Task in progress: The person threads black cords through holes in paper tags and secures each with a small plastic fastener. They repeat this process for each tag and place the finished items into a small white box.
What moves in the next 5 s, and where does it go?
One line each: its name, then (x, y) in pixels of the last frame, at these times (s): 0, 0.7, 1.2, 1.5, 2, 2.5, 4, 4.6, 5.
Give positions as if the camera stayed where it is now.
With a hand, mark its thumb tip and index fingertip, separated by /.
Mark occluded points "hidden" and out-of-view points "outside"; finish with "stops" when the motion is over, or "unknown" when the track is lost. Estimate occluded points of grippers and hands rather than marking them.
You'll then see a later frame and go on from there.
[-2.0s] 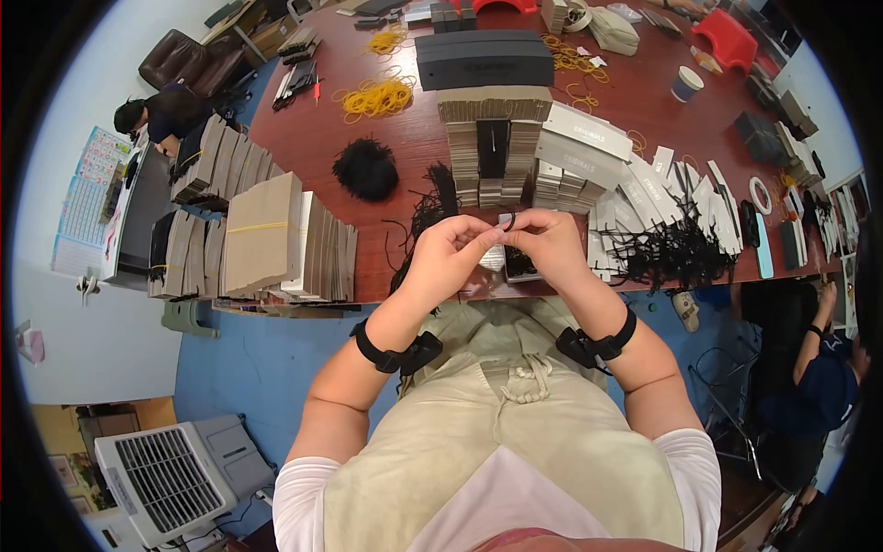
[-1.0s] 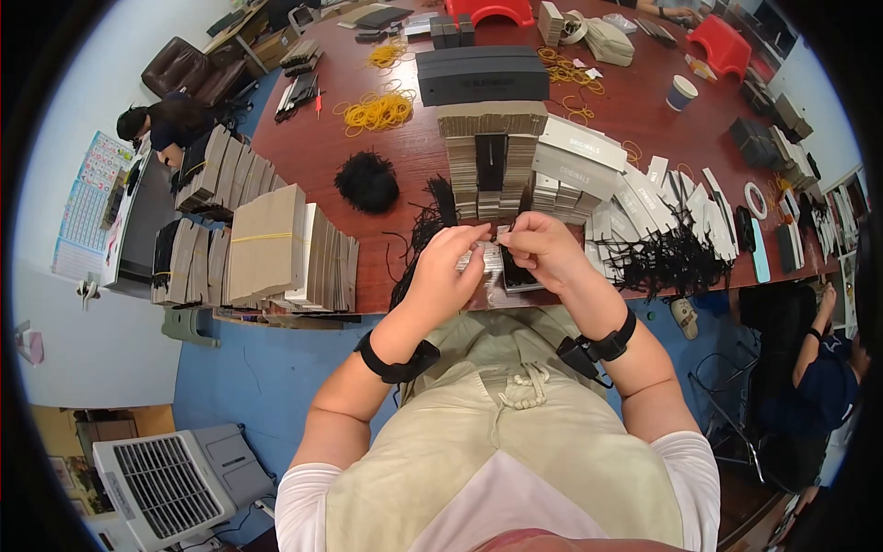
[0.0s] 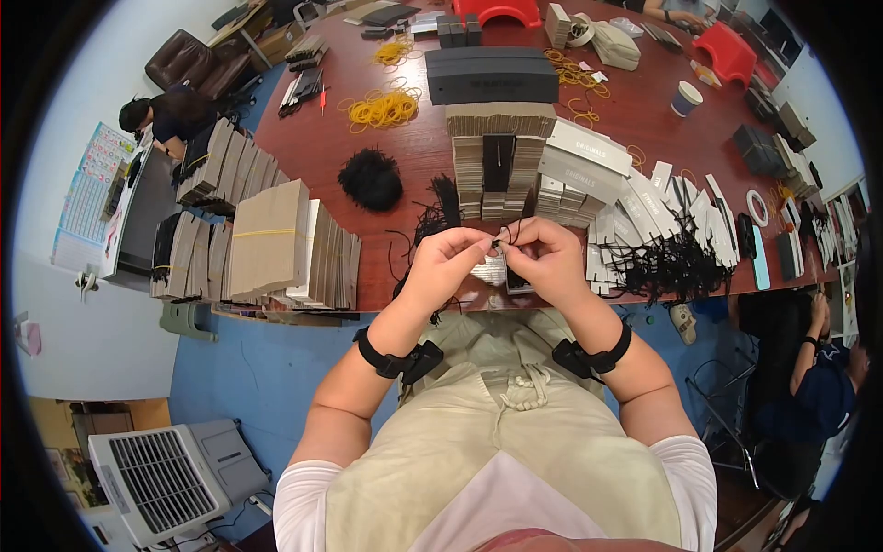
black cord: (508, 235) (488, 248) (490, 253) (490, 253) (491, 256) (490, 258) (499, 254) (487, 207) (502, 165)
white paper tag: (589, 146) (589, 146) (589, 146) (589, 146) (589, 146) (589, 146) (584, 141) (517, 177) (506, 175)
left hand: (483, 244)/(492, 242) (479, 246)/(484, 242) (480, 256)/(483, 253) (480, 258)/(483, 255) (482, 261)/(485, 257) (481, 259)/(484, 259) (493, 244)/(501, 267) (483, 221)/(494, 235) (489, 182)/(501, 196)
right hand: (506, 249)/(515, 248) (526, 220)/(525, 227) (506, 252)/(506, 252) (508, 252)/(506, 249) (510, 258)/(509, 253) (503, 260)/(500, 257) (592, 157)/(606, 135) (532, 192)/(536, 188) (512, 192)/(519, 189)

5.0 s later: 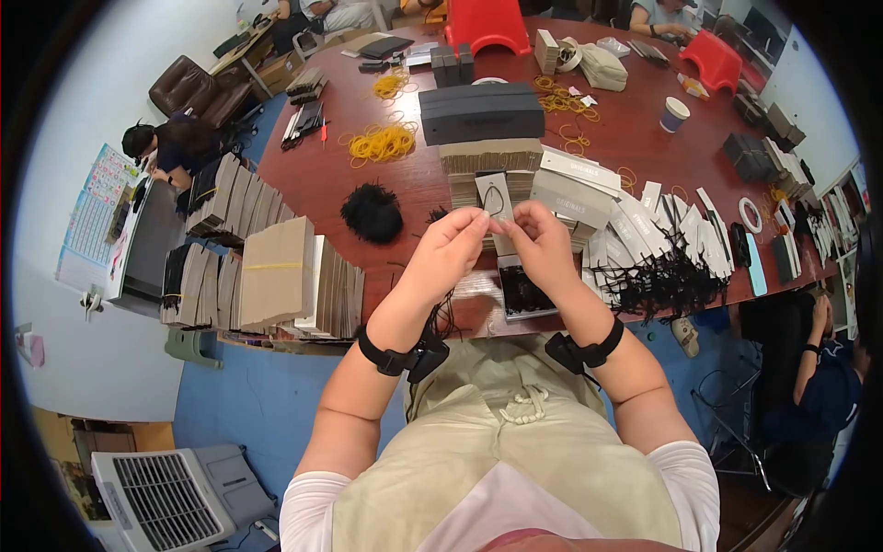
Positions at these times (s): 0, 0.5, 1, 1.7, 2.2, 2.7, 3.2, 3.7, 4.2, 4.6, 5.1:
black cord: (493, 200) (479, 221) (477, 220) (478, 226) (463, 245) (466, 244) (471, 256) (475, 275) (484, 285) (505, 272) (657, 267)
white paper tag: (497, 210) (493, 197) (505, 234) (468, 266) (464, 249) (466, 268) (474, 288) (465, 296) (469, 297) (499, 287) (640, 235)
black paper tag: (489, 191) (489, 185) (479, 251) hidden hidden hidden hidden hidden hidden hidden hidden
left hand: (481, 217)/(493, 230) (469, 233)/(475, 251) (465, 251)/(468, 251) (461, 262)/(464, 269) (449, 260)/(456, 258) (439, 258)/(442, 241) (483, 296)/(479, 258) (486, 299)/(475, 267) (490, 302)/(484, 268) (505, 306)/(497, 262) (463, 327)/(461, 314)
right hand: (504, 224)/(511, 220) (484, 202)/(508, 192) (500, 220)/(490, 220) (487, 212)/(475, 211) (516, 196)/(504, 204) (501, 232)/(487, 209) (480, 255)/(460, 250) (504, 250)/(500, 253) (498, 283)/(508, 303) (514, 281)/(528, 291) (667, 242)/(673, 246)

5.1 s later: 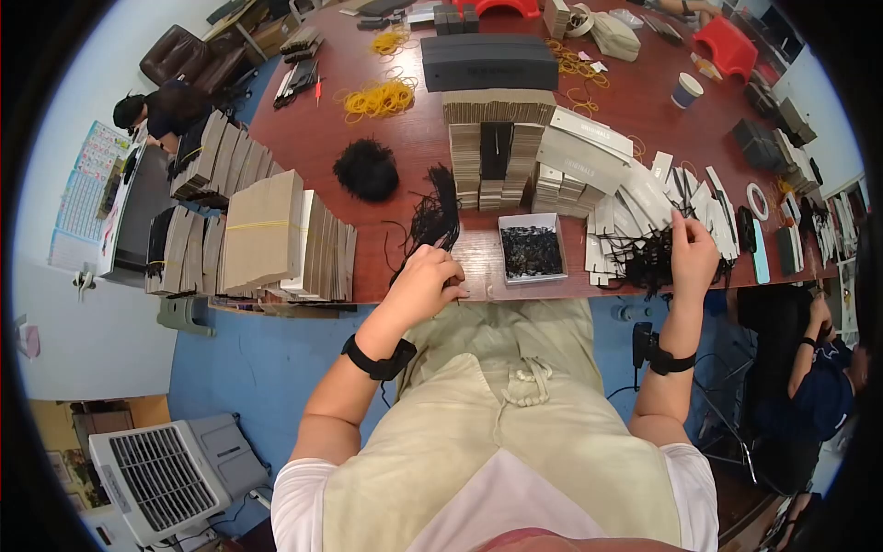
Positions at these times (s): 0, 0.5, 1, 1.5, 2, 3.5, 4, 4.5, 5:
black cord: (439, 246) (445, 243) (451, 253) (495, 228) (497, 230) (484, 231) (494, 230) stops
left hand: (461, 290)/(459, 276) (466, 243)/(460, 239) (435, 209)/(460, 222) (474, 232)/(490, 241) (480, 247)/(487, 240) (480, 230)/(482, 236) (489, 232)/(490, 235) stops
right hand: (679, 215)/(684, 221) (498, 262)/(485, 229) (466, 282)/(459, 282) (504, 228)/(492, 234) (505, 221)/(488, 225) (524, 256)/(524, 252) (523, 229)/(518, 214) (525, 235)/(535, 217) (504, 239)/(503, 226)

